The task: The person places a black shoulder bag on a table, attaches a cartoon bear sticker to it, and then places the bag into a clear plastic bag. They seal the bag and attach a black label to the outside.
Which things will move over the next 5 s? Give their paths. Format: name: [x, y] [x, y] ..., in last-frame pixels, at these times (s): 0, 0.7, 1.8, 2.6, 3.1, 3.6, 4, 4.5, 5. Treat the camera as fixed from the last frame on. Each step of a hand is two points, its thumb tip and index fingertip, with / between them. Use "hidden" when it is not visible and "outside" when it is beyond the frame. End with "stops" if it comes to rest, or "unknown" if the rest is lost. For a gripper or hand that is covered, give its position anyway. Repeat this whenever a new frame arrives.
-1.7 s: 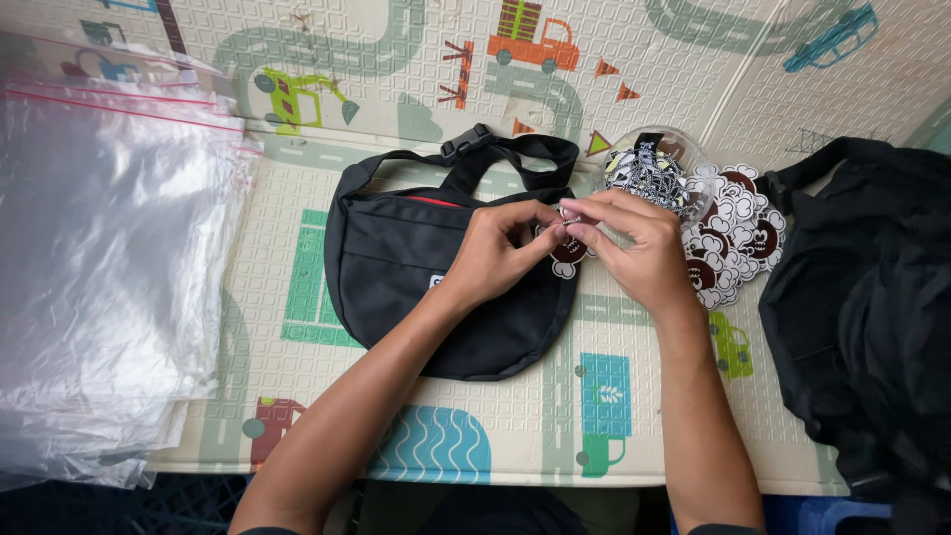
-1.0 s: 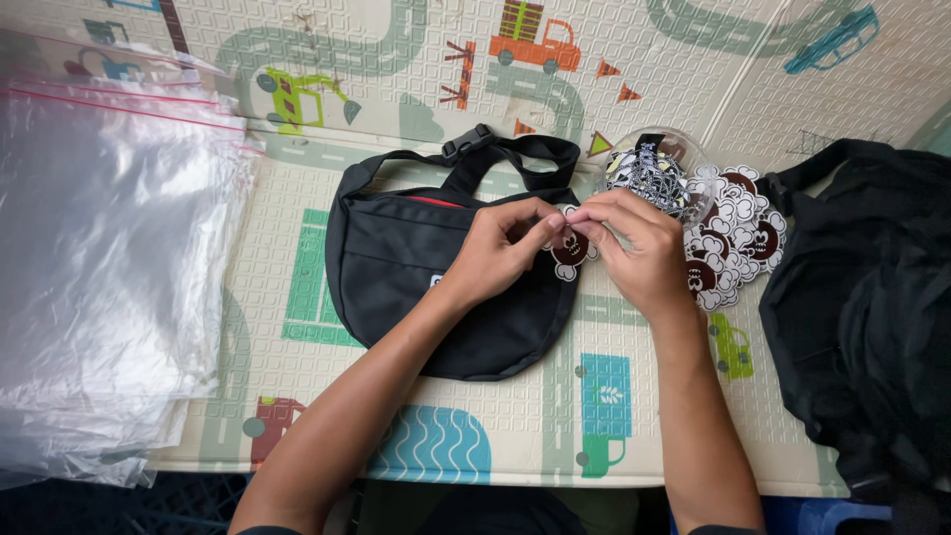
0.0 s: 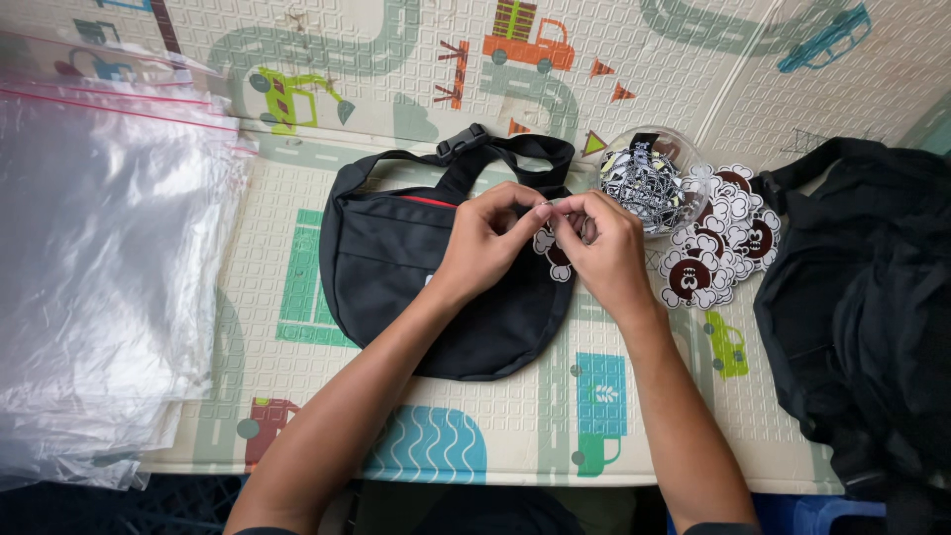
cartoon skull and crossbones tag: [556, 251] [560, 245] [548, 251] [542, 244] [549, 244] [563, 236] [570, 245] [587, 263] [548, 261]
left hand: [543, 210]/[548, 208] [544, 219]/[555, 200] [539, 216]/[543, 209] [535, 210]/[538, 200] [551, 232]/[555, 216] [554, 234]/[552, 230] [525, 235]/[533, 218] [521, 235]/[529, 219] [420, 180]/[421, 132]
right hand: [555, 213]/[558, 214] [562, 207]/[561, 206] [554, 211]/[551, 211] [544, 207]/[550, 204] [557, 206]/[559, 203] [585, 192]/[584, 195] [570, 229]/[567, 193] [597, 227]/[591, 211] [578, 228]/[568, 220]

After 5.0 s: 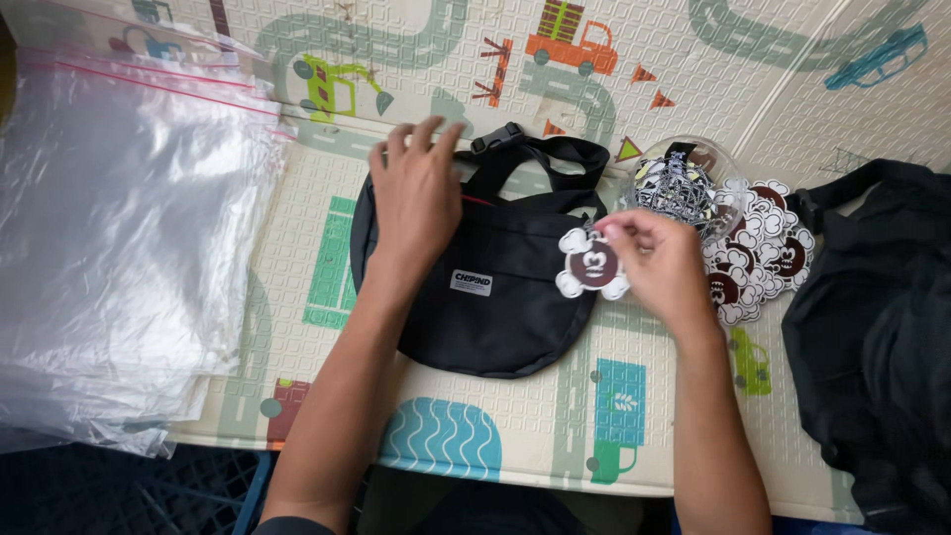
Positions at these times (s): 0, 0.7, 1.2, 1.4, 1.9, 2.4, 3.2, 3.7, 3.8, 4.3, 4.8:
black shoulder bag: [475, 282] [492, 315] [494, 324] [498, 331] [502, 333] [500, 332] [495, 320] [492, 318] [493, 317] [491, 314] [490, 309]
cartoon skull and crossbones tag: [593, 263] [563, 326] [571, 318] stops
left hand: [454, 176]/[460, 128] [374, 147]/[377, 129] [364, 147]/[361, 127] [382, 141]/[374, 110] [438, 187]/[457, 184] [411, 182]/[434, 157] [411, 169]/[435, 170] [441, 175]/[436, 168] [440, 171]/[432, 166] [423, 187]/[430, 175] [413, 187]/[423, 163]
right hand: [610, 233]/[601, 225] [526, 275]/[535, 287] [577, 227]/[572, 217] [586, 228]/[581, 223] [528, 188]/[503, 158] [531, 194]/[542, 180] [550, 213]/[554, 203] [553, 196]/[570, 195] [553, 196]/[574, 197] [563, 215]/[571, 184] [567, 230]/[563, 206]

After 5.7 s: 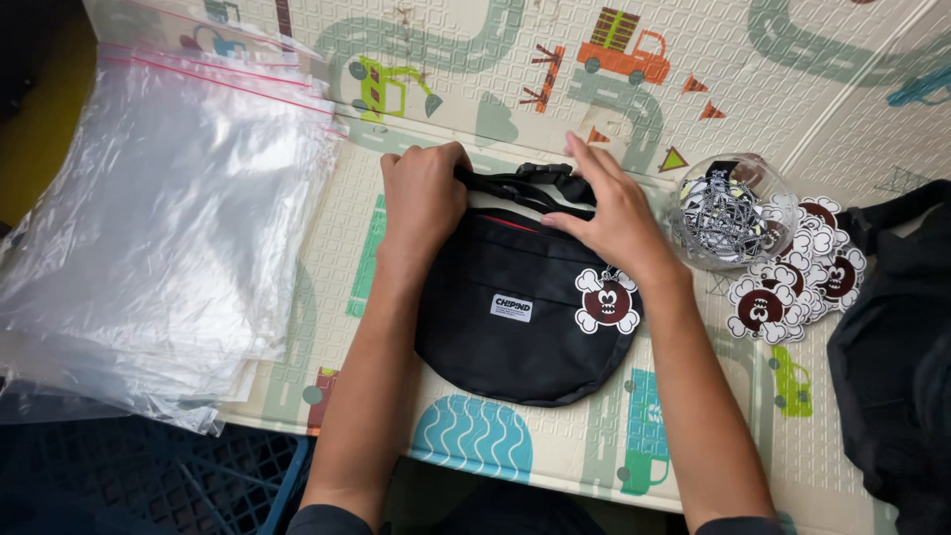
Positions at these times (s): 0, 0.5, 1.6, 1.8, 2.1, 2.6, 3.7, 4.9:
black shoulder bag: [523, 302] [525, 301] [519, 279] [532, 277] [530, 278] [538, 276] [534, 263] [561, 224]
left hand: [445, 186]/[464, 179] [504, 233]/[507, 224] [548, 194]/[544, 184] [525, 194]/[510, 171] [495, 190]/[490, 176] [497, 173]/[478, 190] [529, 217]/[531, 171] [410, 129]/[513, 101]
right hand: [547, 223]/[567, 132] [565, 197]/[568, 175] [557, 258]/[573, 269] [569, 238]/[581, 249] [580, 236]/[604, 231] [583, 200]/[607, 208] [533, 214]/[540, 172] [504, 171]/[580, 83]

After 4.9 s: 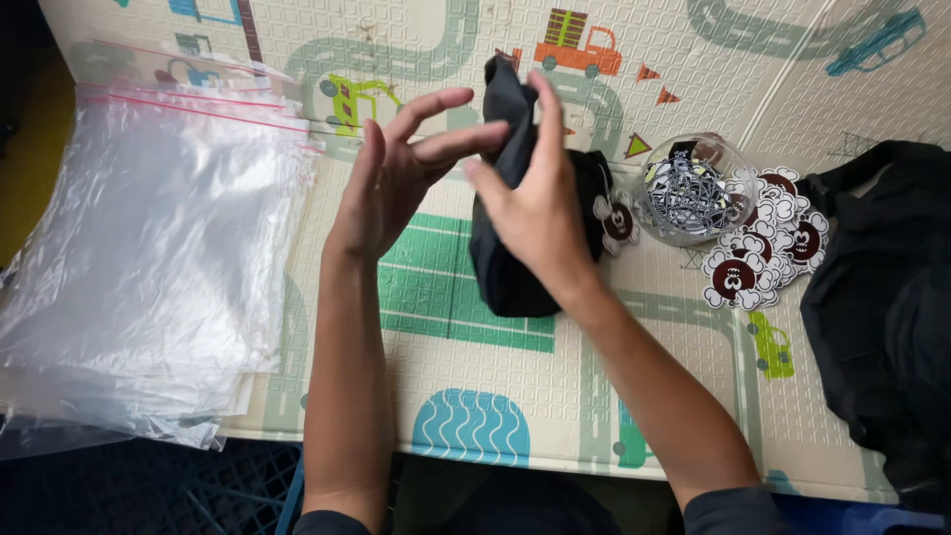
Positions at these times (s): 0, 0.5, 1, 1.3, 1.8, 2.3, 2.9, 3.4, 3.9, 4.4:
black shoulder bag: [528, 208] [511, 205] [501, 210] [509, 215] [624, 167] [476, 212] [521, 241] [519, 236] stops
left hand: [372, 127]/[468, 97] [415, 132]/[402, 122] [403, 123]/[410, 139] [412, 120]/[412, 140] [432, 131]/[510, 113] [420, 179]/[480, 131] [455, 228]/[463, 189] [465, 196]/[474, 172] [378, 206]/[371, 170] [303, 204]/[308, 214]
right hand: [469, 163]/[529, 75] [611, 183]/[641, 134] [618, 196]/[626, 156] [624, 177]/[618, 161] [727, 126]/[800, 57] [555, 162]/[556, 114] [533, 190]/[533, 160] [493, 208]/[502, 169] stops

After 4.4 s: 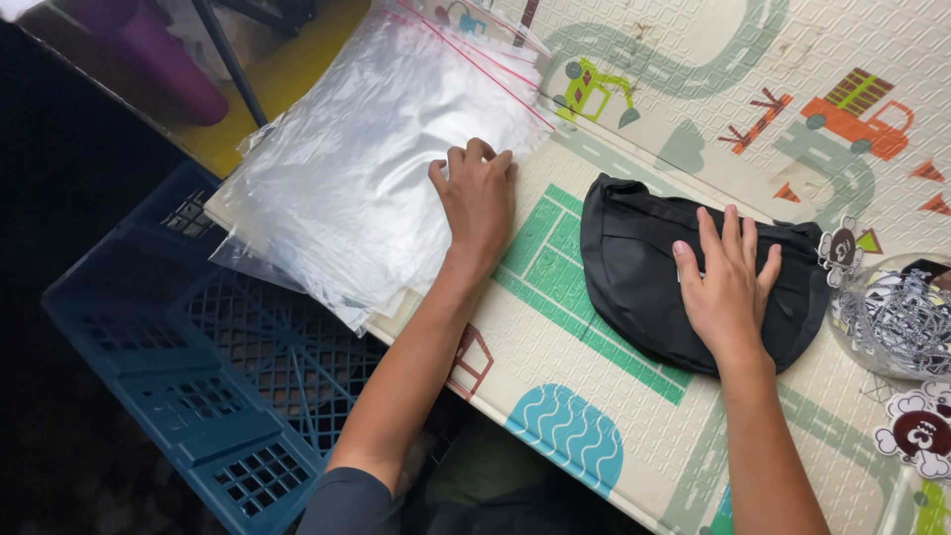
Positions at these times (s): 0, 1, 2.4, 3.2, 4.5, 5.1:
black shoulder bag: [698, 275] [697, 291] [714, 292] [766, 306] [748, 246] [734, 262]
clear plastic zip bag: [389, 171] [661, 185] [693, 154] [687, 128] [715, 141] [660, 161]
left hand: [507, 165]/[506, 175] [697, 289]/[710, 274] [635, 164]/[695, 153] [652, 148]/[701, 112] [659, 252]/[735, 214] [668, 243]/[705, 240]
right hand: [681, 246]/[701, 212] [775, 232]/[764, 227] [688, 234]/[721, 195] [794, 239]/[820, 267] [781, 208]/[823, 172] [664, 357]/[696, 306]

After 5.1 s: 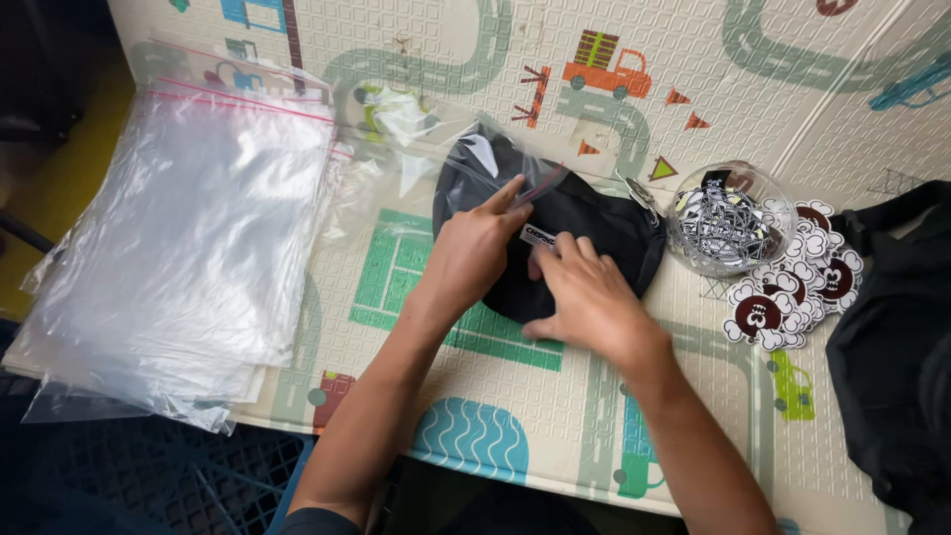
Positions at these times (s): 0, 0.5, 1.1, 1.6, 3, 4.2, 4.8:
black shoulder bag: [547, 230] [539, 216] [521, 209] [514, 202] [512, 178] [475, 196] [481, 215]
cartoon skull and crossbones tag: [639, 193] [639, 193] [626, 166] [619, 168] [595, 203] [554, 219] [557, 231]
clear plastic zip bag: [446, 163] [437, 165] [415, 162] [415, 166] [438, 151] [471, 193] [469, 214]
left hand: [497, 230]/[528, 216] [511, 242]/[549, 183] [483, 195]/[509, 131] [482, 190]/[499, 132] [518, 238]/[566, 157] [572, 275]/[632, 205] [466, 170]/[422, 134]
right hand: [530, 335]/[541, 278] [524, 267]/[517, 257] [635, 190]/[642, 156] [622, 186]/[624, 176] [580, 193]/[595, 165] [557, 237]/[569, 210] [574, 206]/[572, 228]

